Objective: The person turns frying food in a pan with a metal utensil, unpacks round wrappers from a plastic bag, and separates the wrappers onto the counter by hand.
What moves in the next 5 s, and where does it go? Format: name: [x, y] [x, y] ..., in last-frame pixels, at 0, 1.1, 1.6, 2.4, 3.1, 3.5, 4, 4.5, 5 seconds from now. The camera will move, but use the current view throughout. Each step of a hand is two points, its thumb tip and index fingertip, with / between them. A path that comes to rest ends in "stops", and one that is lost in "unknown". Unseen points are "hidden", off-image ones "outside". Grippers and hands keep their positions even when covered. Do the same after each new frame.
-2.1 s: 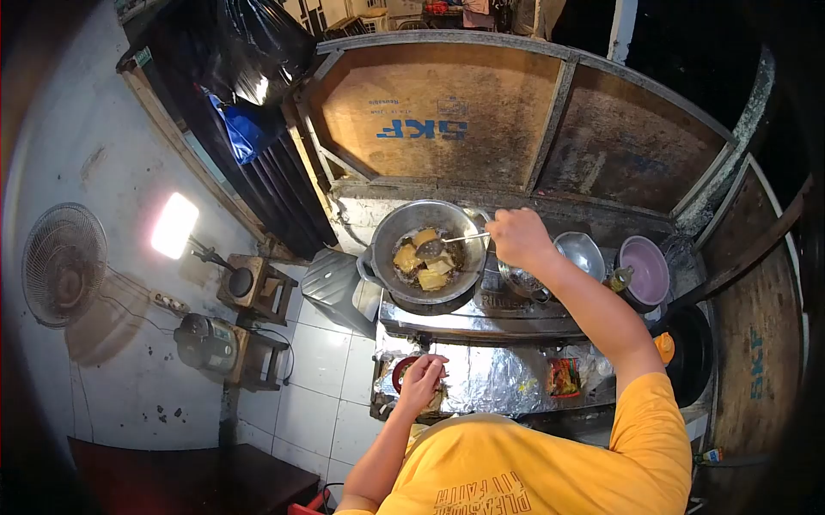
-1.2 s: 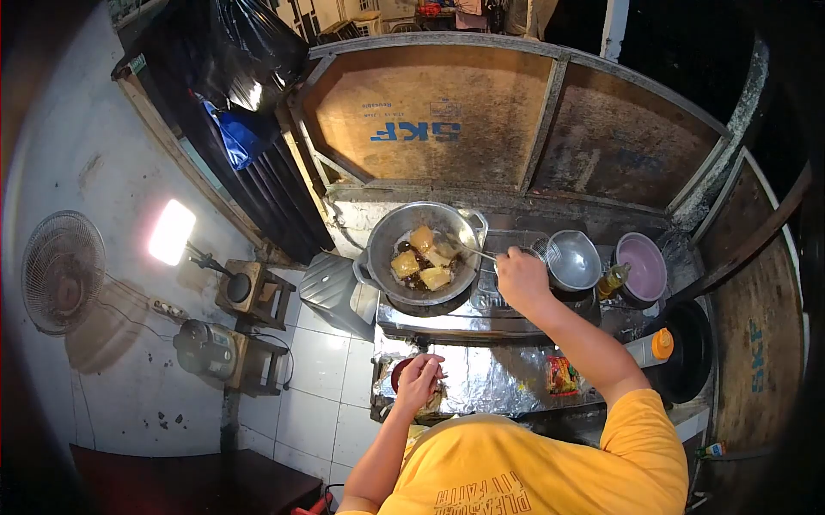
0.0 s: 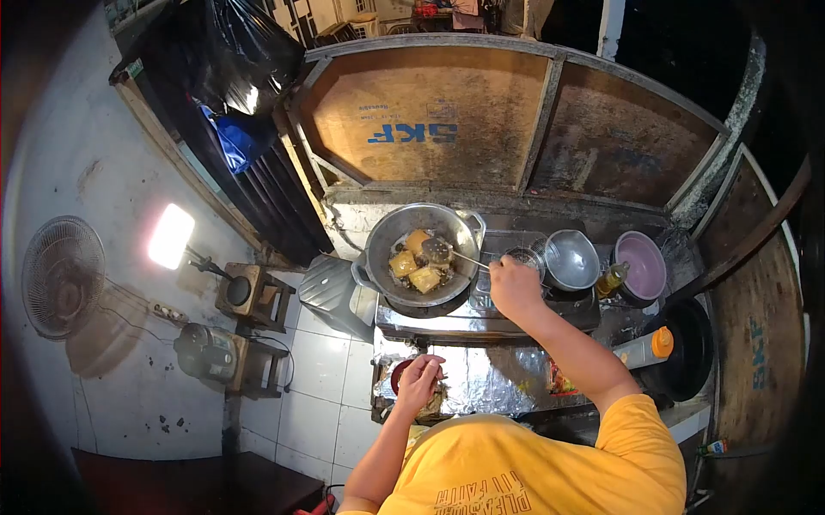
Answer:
long-handled metal skimmer: [469, 260] [479, 251] [477, 249] [533, 277] [540, 303] stops
left hand: [434, 360]/[443, 362] [455, 362]/[462, 364] [446, 362]/[454, 363] [541, 407]/[541, 383] [481, 408]/[488, 398] [478, 426]/[476, 422] [455, 470]/[457, 465] [452, 479]/[454, 473] [470, 450]/[471, 448]
right hand: [493, 279]/[496, 277] [502, 277]/[504, 273] [496, 268]/[498, 264] [538, 322]/[541, 315] [601, 349]/[598, 336] [573, 424]/[555, 436] [537, 511]/outside outside [568, 506]/[557, 505]

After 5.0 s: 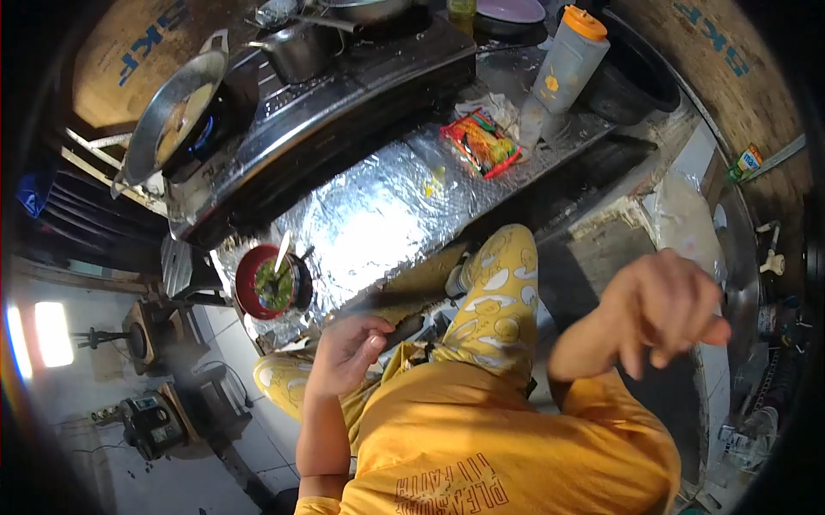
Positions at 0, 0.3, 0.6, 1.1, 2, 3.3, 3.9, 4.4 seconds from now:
stack of round wrappers: [686, 225] [686, 225] [686, 225] [686, 225] [675, 246] [664, 246] [637, 243] [627, 217]
clear plastic packet with red label: [686, 225] [686, 225] [686, 225] [686, 225] [678, 250] [668, 252] [643, 248] [632, 222]
plain translucent plastic bag: [686, 225] [686, 225] [686, 225] [686, 225] [679, 248] [666, 252] [644, 243] [642, 228]
left hand: [383, 336]/[386, 331] [385, 291]/[380, 277] [377, 285]/[375, 265] [386, 293]/[385, 280] [673, 218]/[653, 218] [642, 213]/[640, 213] [643, 227]/[644, 226] [620, 179]/[622, 181]
right hand: [720, 324]/[682, 343] [505, 253]/[502, 245] [450, 233]/[453, 212] [637, 235]/[646, 222] [692, 271]/[695, 270] [657, 282]/[661, 272] [700, 270]/[716, 263] [720, 267]/[716, 274]

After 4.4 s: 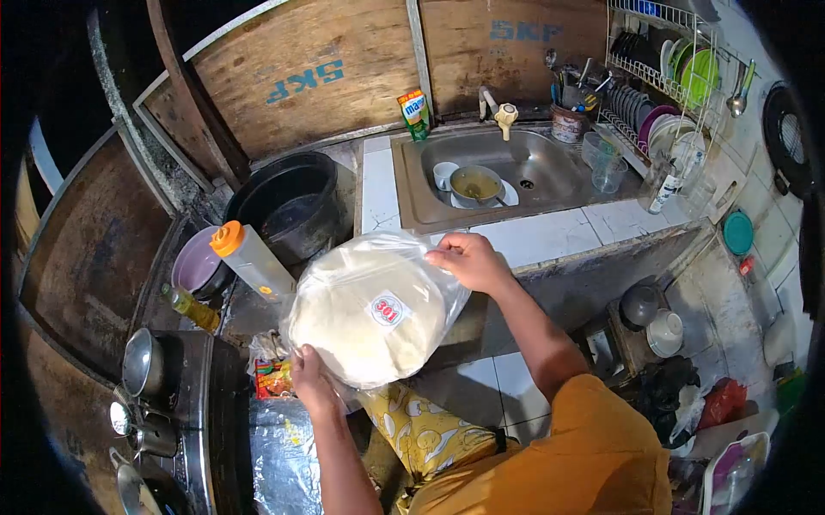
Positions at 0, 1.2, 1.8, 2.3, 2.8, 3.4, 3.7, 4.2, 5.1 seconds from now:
stack of round wrappers: [369, 315] [362, 438] [330, 428] [292, 513] outside [353, 505] [347, 508] [353, 493] [331, 492]
clear plastic packet with red label: [376, 312] [373, 440] [342, 429] [301, 509] outside [359, 498] [353, 500] [360, 485] [332, 486]
plain translucent plastic bag: [380, 309] [366, 435] [396, 353] [416, 235] [388, 259] stops
left hand: [306, 346]/[310, 342] [295, 477]/[292, 466] [254, 492]/[264, 488] outside outside outside outside outside outside
right hand: [428, 259]/[440, 257] [354, 390]/[359, 398] [396, 326]/[402, 336] [441, 199]/[444, 202] [371, 438]/[325, 411] [322, 464]/[325, 467] [312, 469]/[321, 472] [319, 443]/[326, 447] [283, 504]/[292, 497]

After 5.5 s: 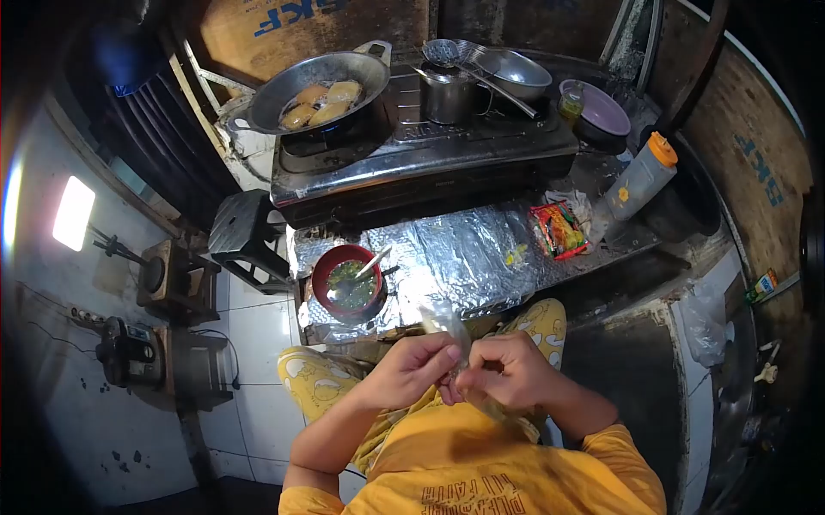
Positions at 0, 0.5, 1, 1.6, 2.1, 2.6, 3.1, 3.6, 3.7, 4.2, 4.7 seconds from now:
stack of round wrappers: [462, 358] [439, 346] [445, 363] [470, 351] [481, 346] [459, 359] [455, 346] [466, 357] [463, 356] [460, 361] [476, 352]
clear plastic packet with red label: [462, 358] [443, 356] [451, 372] [467, 353] [483, 353] [462, 364] [458, 363] [466, 364] [463, 363] [463, 369] [461, 362]
left hand: [455, 352]/[458, 371] [439, 361]/[445, 379] [426, 387]/[418, 399] [431, 360]/[416, 357] [452, 373]/[469, 356] [446, 362]/[454, 350] [438, 368]/[444, 348] [439, 383]/[439, 375] [431, 385]/[428, 375] [438, 390]/[438, 375] [405, 389]/[401, 377]
right hand: [456, 374]/[472, 375] [453, 370]/[461, 372] [481, 370]/[497, 368] [503, 354]/[504, 347] [512, 332]/[496, 334] [474, 364]/[471, 348] [466, 360]/[469, 345] [490, 371]/[490, 359] [496, 365]/[498, 353] [485, 398]/[479, 376] [529, 383]/[527, 362]

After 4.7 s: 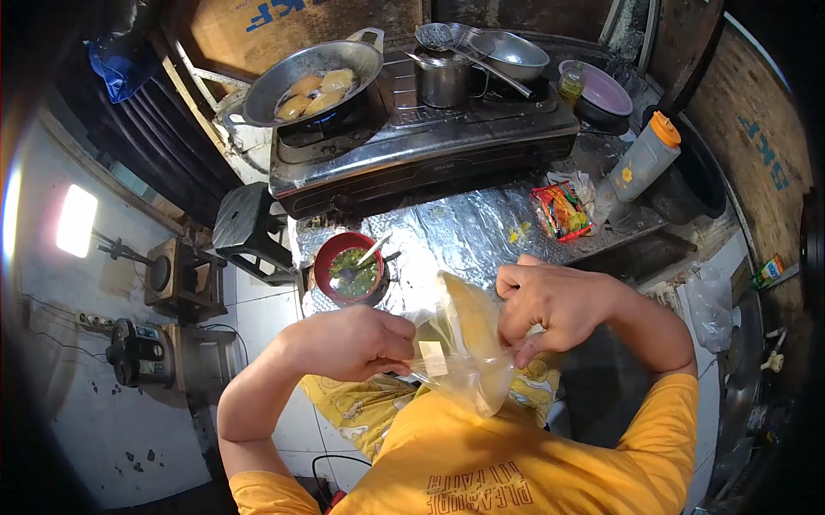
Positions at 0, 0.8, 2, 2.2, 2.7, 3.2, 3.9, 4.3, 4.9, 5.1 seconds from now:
stack of round wrappers: [474, 337] [473, 332] [474, 340] [477, 339] [471, 342] [460, 354] [475, 359] [498, 348] [523, 280] [515, 253]
clear plastic packet with red label: [459, 348] [463, 341] [476, 340] [477, 337] [472, 342] [459, 344] [474, 351] [506, 341] [541, 290] [530, 264]
left hand: [403, 376]/[399, 364] [412, 376]/[414, 366] [437, 389]/[452, 378] [431, 390]/[442, 379] [452, 391]/[450, 379] [465, 391]/[474, 379] [501, 393]/[500, 381] [502, 378]/[521, 367] [450, 292]/[429, 256] [439, 261]/[447, 249]
right hand: [528, 369]/[527, 348] [526, 375]/[525, 356] [479, 285]/[478, 276] [482, 274]/[480, 270] [503, 309]/[504, 277] [469, 343]/[460, 314] [491, 354]/[481, 342] [497, 347]/[490, 328] [549, 292]/[542, 255] [549, 246]/[546, 207]

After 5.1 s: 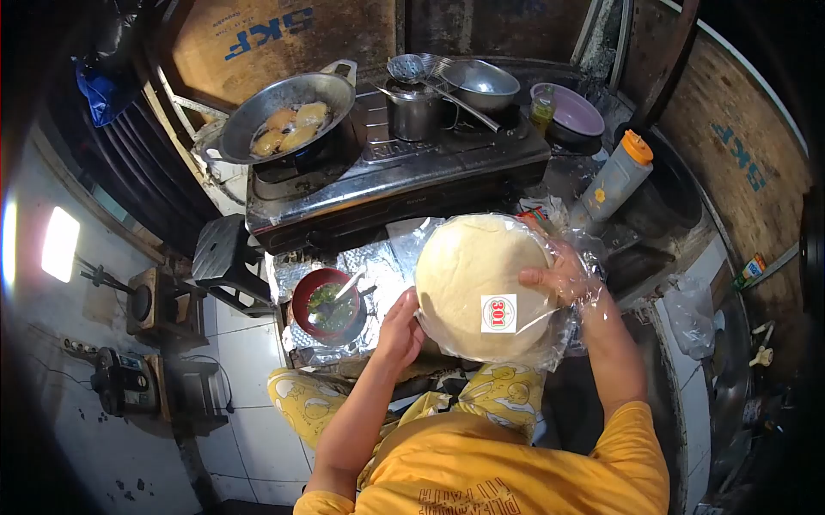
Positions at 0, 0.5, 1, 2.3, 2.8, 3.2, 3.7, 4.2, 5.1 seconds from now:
stack of round wrappers: [487, 286] [511, 257] [565, 260] [635, 262] [606, 259] [447, 260] [425, 277] [423, 281] [419, 280]
clear plastic packet with red label: [503, 296] [475, 264] [458, 273] [441, 269] [444, 267] [481, 237] stops
left hand: [413, 296]/[421, 283] [408, 288]/[417, 287] [403, 289]/[409, 290] [513, 255]/[510, 242] [454, 294]/[445, 272] [422, 326]/[418, 300] [400, 331]/[395, 317] [393, 333]/[387, 320] [411, 337]/[406, 324]
right hand: [520, 278]/[516, 239] [552, 248]/[547, 230] [609, 236]/[603, 218] [670, 256]/[668, 234] [633, 247]/[630, 225] [486, 239]/[482, 222] [463, 265]/[470, 258] [464, 278]/[475, 268] [455, 263]/[461, 259]

